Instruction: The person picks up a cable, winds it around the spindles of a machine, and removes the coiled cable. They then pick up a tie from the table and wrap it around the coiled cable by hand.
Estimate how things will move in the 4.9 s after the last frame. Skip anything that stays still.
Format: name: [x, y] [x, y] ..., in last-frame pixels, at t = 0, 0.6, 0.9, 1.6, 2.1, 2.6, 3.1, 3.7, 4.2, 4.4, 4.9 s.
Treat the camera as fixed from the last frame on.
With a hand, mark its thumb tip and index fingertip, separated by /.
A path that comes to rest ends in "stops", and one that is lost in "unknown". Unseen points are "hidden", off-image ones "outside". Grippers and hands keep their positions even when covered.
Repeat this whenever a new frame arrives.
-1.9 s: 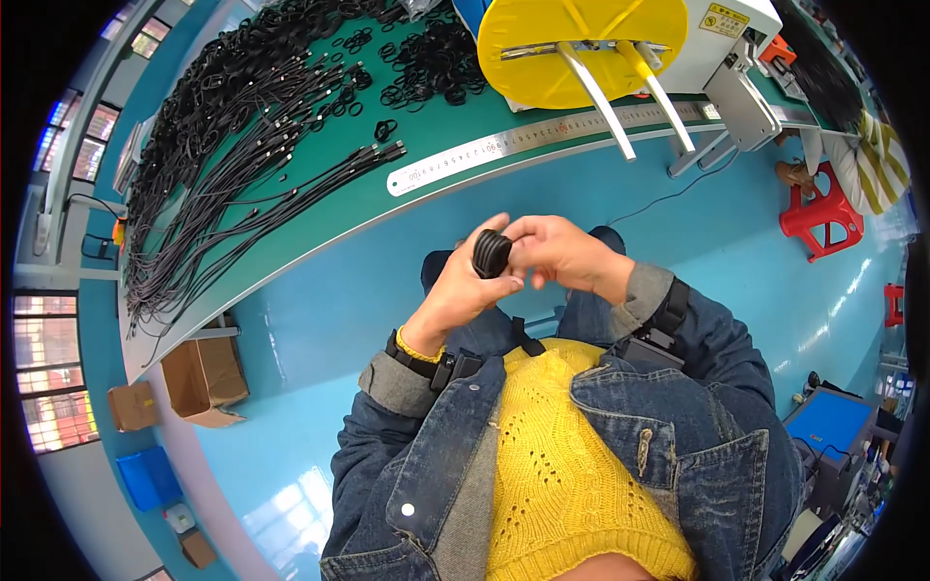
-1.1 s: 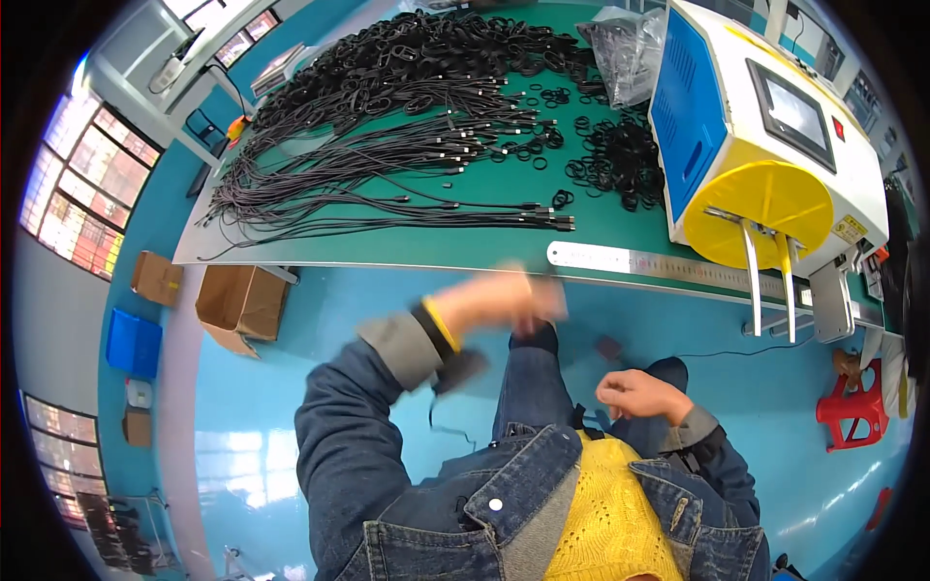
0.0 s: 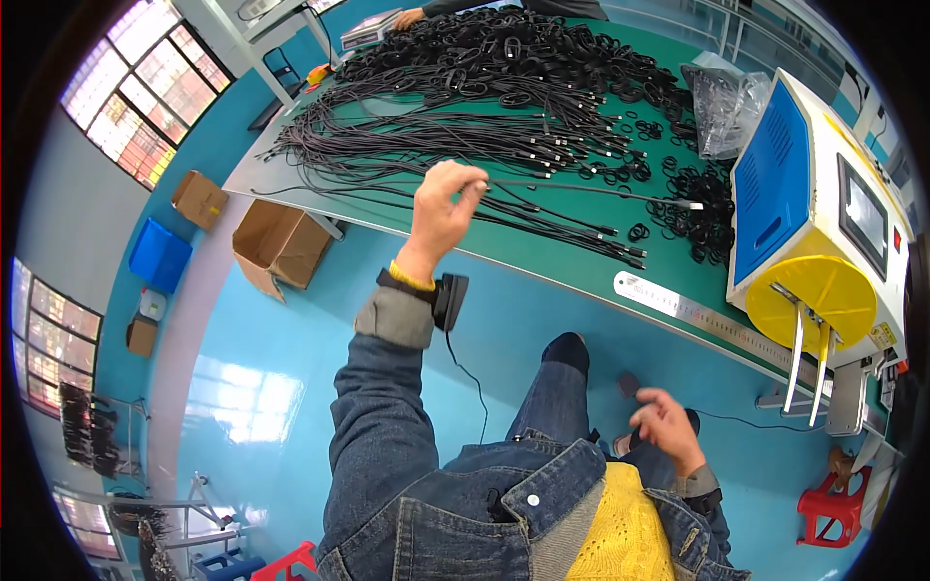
black cable: [487, 183] [571, 368] [722, 407] [782, 309] [796, 330] [794, 353] [819, 370] [796, 362] [785, 441] [709, 448] [627, 415]
left hand: [484, 191]/[482, 183] [643, 411]/[651, 406] [708, 402]/[718, 400] [778, 312]/[780, 304] [770, 323]/[777, 309] [760, 357]/[772, 340] [801, 383]/[822, 364] [785, 372]/[812, 329] [766, 440]/[771, 422] [690, 466]/[700, 437] [636, 453]/[637, 430]
right hand: [644, 411]/[641, 395] [695, 421]/[662, 415] [761, 459]/[785, 455] [807, 338]/[811, 336] [755, 411]/[754, 408] [721, 434]/[718, 432] [786, 402]/[789, 394] [782, 379]/[822, 335] [773, 426]/[795, 416] [703, 444]/[720, 435] [632, 419]/[641, 411]

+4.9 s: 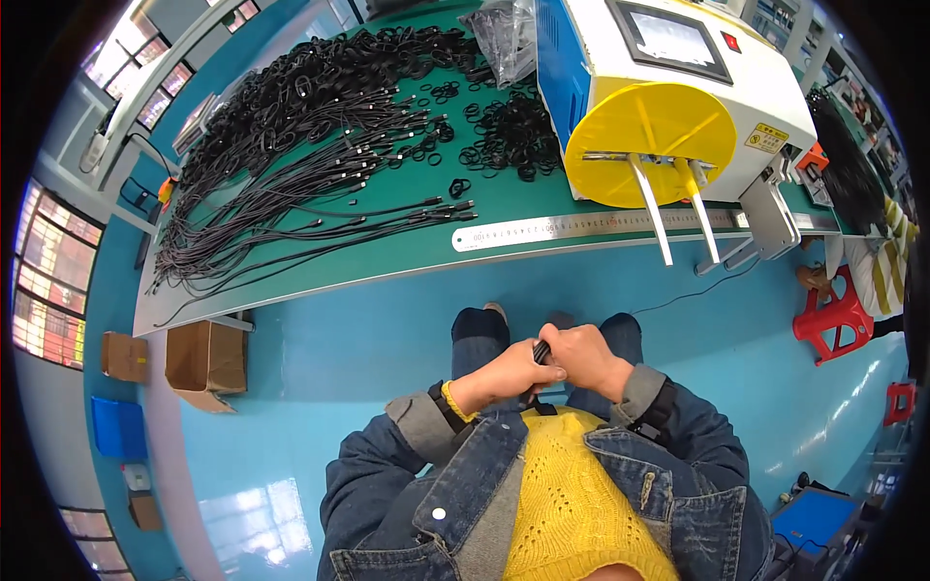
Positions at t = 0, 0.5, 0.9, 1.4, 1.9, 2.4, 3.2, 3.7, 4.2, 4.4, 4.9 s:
black cable: [541, 352] [528, 343] [493, 332] [477, 350] [485, 344] [497, 339] [465, 326] [463, 341] [453, 306] [436, 277] [519, 311]
small black elastic tie: hidden hidden hidden hidden hidden hidden hidden hidden hidden [483, 206] [548, 344]
left hand: [566, 381]/[562, 360] [547, 362]/[539, 367] [501, 323]/[509, 356] [480, 322]/[497, 361] [499, 338]/[503, 363] [513, 361]/[509, 371] [467, 333]/[463, 325] [480, 354]/[477, 357] [476, 316]/[471, 317] [472, 291]/[468, 283] [544, 328]/[540, 321]
right hand: [549, 352]/[552, 341] [526, 342]/[520, 338] [500, 331]/[502, 327] [487, 333]/[483, 326] [494, 336]/[492, 333] [503, 338]/[495, 329] [481, 322]/[479, 315] [471, 333]/[471, 322] [488, 182]/[497, 178] [489, 205]/[491, 217] [567, 348]/[556, 352]

